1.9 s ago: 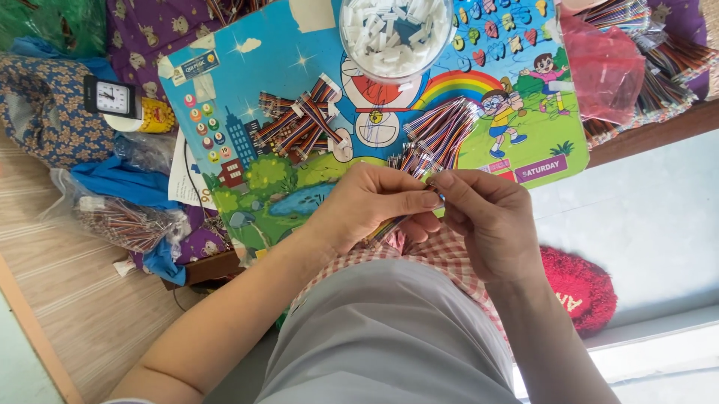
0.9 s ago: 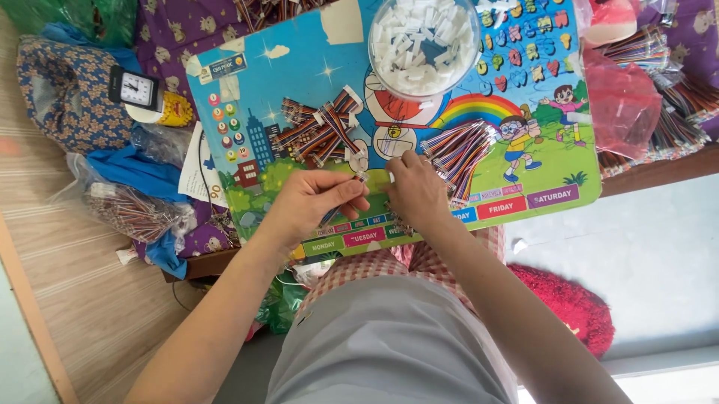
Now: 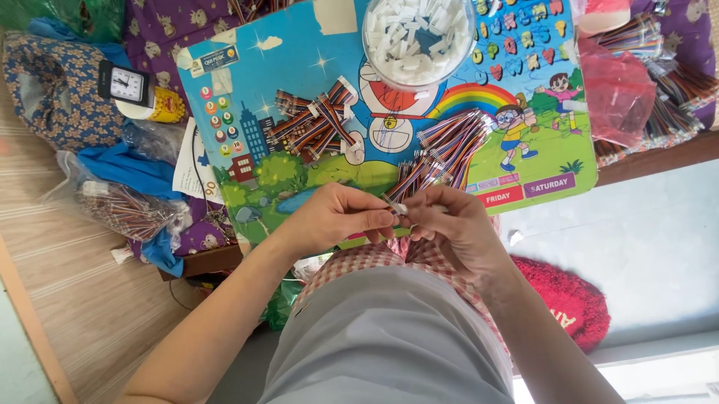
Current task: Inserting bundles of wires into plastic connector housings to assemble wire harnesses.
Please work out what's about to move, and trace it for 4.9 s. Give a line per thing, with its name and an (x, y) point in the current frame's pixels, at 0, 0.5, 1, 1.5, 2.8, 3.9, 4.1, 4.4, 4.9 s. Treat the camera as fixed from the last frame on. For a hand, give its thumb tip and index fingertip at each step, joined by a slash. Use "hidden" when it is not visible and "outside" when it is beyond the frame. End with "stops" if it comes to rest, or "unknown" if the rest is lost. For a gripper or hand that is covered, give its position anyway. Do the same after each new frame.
multicolored wire bundle: (384, 205) (404, 234) (377, 255) (388, 258) (422, 224) (320, 107) stops
white plastic connector housing: (401, 209) (418, 234) (431, 244) (435, 244) (435, 223) (342, 90) stops
left hand: (393, 220)/(400, 221) (412, 238)/(423, 238) (417, 254)/(417, 259) (419, 252)/(426, 258) (414, 222)/(415, 239) (363, 139)/(362, 125) (405, 193)/(396, 184) (419, 195)/(418, 190) (421, 164)/(436, 167)
right hand: (413, 217)/(411, 205) (420, 249)/(415, 229) (440, 251)/(429, 231) (442, 251)/(432, 233) (428, 229)/(429, 218) (460, 213)/(466, 191) (433, 213)/(426, 201) (415, 213)/(406, 208) (417, 226)/(410, 224)

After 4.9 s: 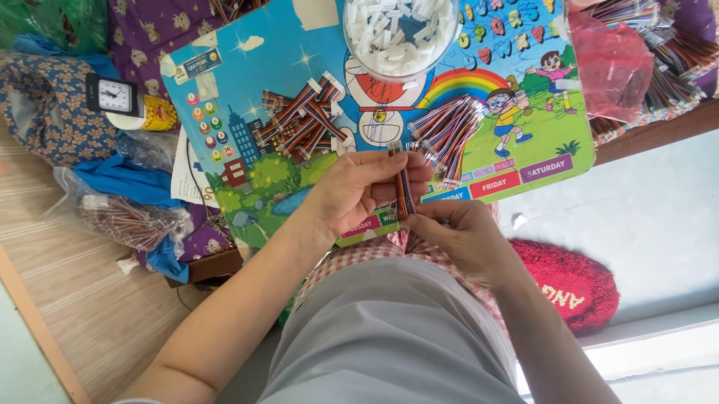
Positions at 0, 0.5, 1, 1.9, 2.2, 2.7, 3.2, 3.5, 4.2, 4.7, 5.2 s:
multicolored wire bundle: (402, 186) (406, 239) (404, 229) (411, 232) (394, 230) (371, 241) (413, 229) (414, 228) (403, 214) (400, 208) (332, 156)
white plastic connector housing: hidden hidden hidden (429, 232) (427, 229) (433, 233) (430, 230) (428, 230) (429, 213) (420, 213) (362, 157)
left hand: (405, 160)/(422, 161) (440, 222)/(440, 225) (433, 205)/(440, 211) (420, 241)/(418, 253) (423, 246)/(428, 250) (419, 240)/(419, 248) (417, 239)/(426, 242) (418, 233)/(427, 237) (414, 222)/(421, 236) (406, 210)/(410, 227) (357, 166)/(354, 175)
right hand: (408, 222)/(401, 219) (416, 190)/(413, 190) (449, 181)/(437, 195) (432, 240)/(421, 217) (425, 245)/(417, 221) (442, 237)/(430, 222) (437, 238)/(430, 221) (427, 236)/(427, 223) (425, 223)/(427, 209) (416, 220)/(418, 208) (422, 187)/(419, 179)

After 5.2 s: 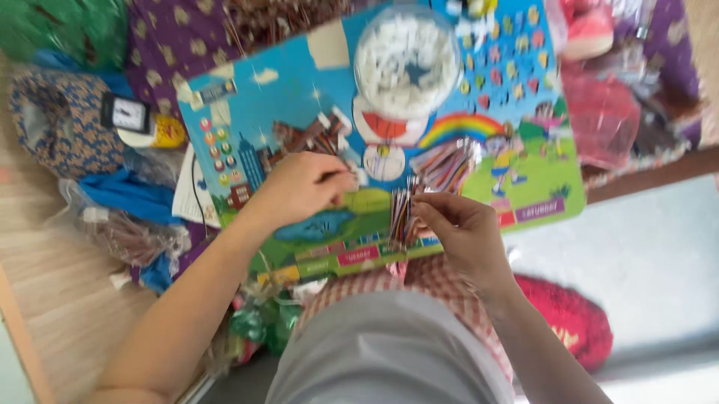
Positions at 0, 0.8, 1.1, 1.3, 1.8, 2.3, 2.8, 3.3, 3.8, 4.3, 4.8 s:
multicolored wire bundle: hidden (386, 192) (386, 192) (384, 189) (373, 173) (402, 187) (396, 193) (396, 211) (412, 268) (418, 233) (419, 248)
handful of white connector housings: hidden hidden (407, 20) (433, 32) (428, 216) (434, 244) (441, 246) (448, 248) (482, 232) (471, 253) (461, 257)
left hand: (356, 185)/(352, 193) (323, 157)/(327, 156) (408, 224)/(379, 211) (392, 200)/(366, 212) (362, 183)/(370, 173) (387, 214)/(417, 189) (416, 221)/(425, 205) (395, 181)/(412, 181) (439, 242)/(448, 250) (429, 230)/(434, 233) (424, 249)/(429, 260)
right hand: (420, 208)/(416, 199) (366, 53)/(383, 78) outside/(398, 6) outside/(433, 2) (409, 176)/(391, 203) (415, 205)/(405, 203) (404, 222)/(403, 229) (404, 243)/(404, 245) (422, 220)/(418, 212) (460, 190)/(431, 198) (433, 244)/(423, 224)

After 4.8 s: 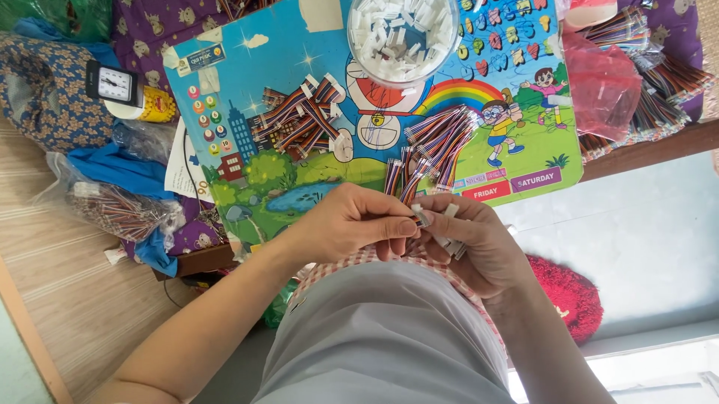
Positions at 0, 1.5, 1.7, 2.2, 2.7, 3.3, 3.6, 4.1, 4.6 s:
multicolored wire bundle: (409, 221) (397, 221) (400, 220) (399, 214) (397, 200) (397, 211) (396, 211) (410, 203) (406, 205)
handful of white connector housings: (452, 240) (457, 223) (461, 238) (458, 222) (443, 214) (445, 220) (438, 224) (448, 239) (441, 241)
white plastic connector housing: (420, 214) (414, 220) (415, 221) (413, 213) (410, 199) (412, 210) (408, 212) (422, 197) (414, 200)
left hand: (414, 227)/(419, 237) (401, 227)/(408, 234) (401, 223)/(410, 232) (404, 219)/(407, 234) (399, 207)/(404, 227) (394, 208)/(388, 230) (389, 212)/(384, 234) (406, 201)/(397, 201) (404, 204)/(404, 202)
right hand: (425, 226)/(416, 207) (411, 229)/(411, 214) (423, 233)/(419, 219) (410, 224)/(417, 208) (407, 209)/(409, 200) (410, 218)/(412, 208) (404, 221)/(405, 210) (421, 208)/(421, 198) (413, 210)/(410, 202)

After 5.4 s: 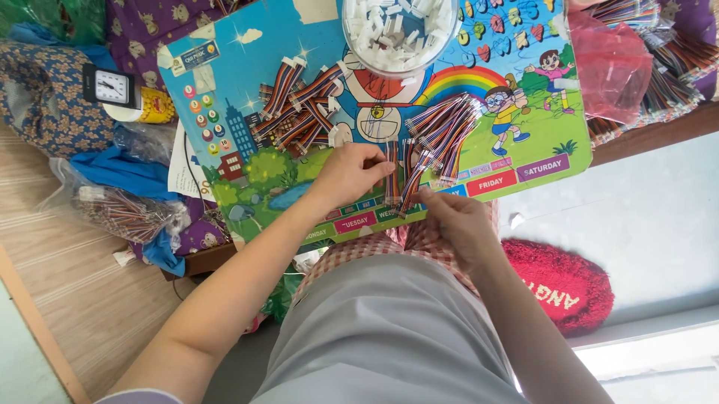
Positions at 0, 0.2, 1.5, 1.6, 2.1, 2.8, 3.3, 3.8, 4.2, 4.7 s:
handful of white connector housings: (433, 236) (430, 236) hidden hidden hidden (464, 232) (463, 224) (449, 239) (463, 231) (467, 234)
multicolored wire bundle: (392, 174) (394, 182) (396, 235) (393, 236) (395, 239) (404, 215) (382, 221) (385, 238) (360, 238) (356, 233)
left hand: (393, 167)/(387, 176) (402, 163)/(404, 169) (434, 213)/(428, 229) (432, 210)/(429, 229) (433, 213)/(430, 233) (422, 203)/(427, 204) (413, 202)/(419, 198) (416, 234)/(422, 232) (404, 236)/(408, 241) (403, 228)/(406, 236)
right hand: (427, 186)/(416, 206) (404, 193)/(392, 211) (417, 185)/(414, 176) (427, 184)/(420, 181) (420, 183)/(413, 178) (447, 185)/(422, 186) (465, 210)/(422, 177) (419, 203)/(416, 202) (427, 227)/(416, 208) (430, 228)/(420, 203)

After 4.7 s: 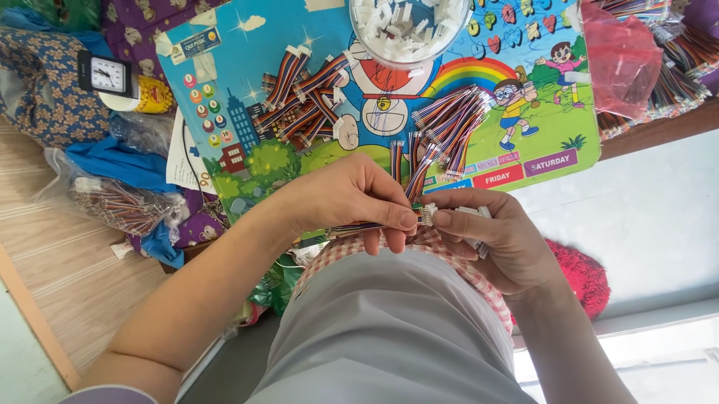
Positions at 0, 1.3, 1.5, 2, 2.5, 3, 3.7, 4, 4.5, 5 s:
handful of white connector housings: (476, 230) (480, 235) (478, 239) (471, 242) (469, 245) (470, 245) (472, 253) (482, 249) (487, 253) (489, 251)
multicolored wire bundle: (365, 228) (370, 226) (372, 226) (383, 229) (377, 232) (378, 237) (382, 241) (372, 248) stops
white plastic connector housing: (429, 213) (433, 212) (436, 210) (432, 210) (428, 212) (426, 211) (431, 214) (434, 226) (437, 229) (439, 231)
left hand: (413, 224)/(416, 232) (416, 221)/(419, 227) (422, 221)/(422, 228) (423, 218)/(428, 225) (419, 224)/(426, 226) (420, 222)/(427, 227) (426, 229)/(433, 230) (419, 245)/(422, 249) (423, 244)/(425, 250) (425, 241)/(429, 248)
right hand: (439, 223)/(428, 198) (442, 221)/(430, 197) (444, 220)/(432, 197) (441, 210)/(430, 202) (441, 208)/(428, 204) (431, 207)/(424, 203) (434, 225)/(428, 204) (437, 242)/(429, 218) (444, 248)/(436, 221) (447, 246)/(441, 220)

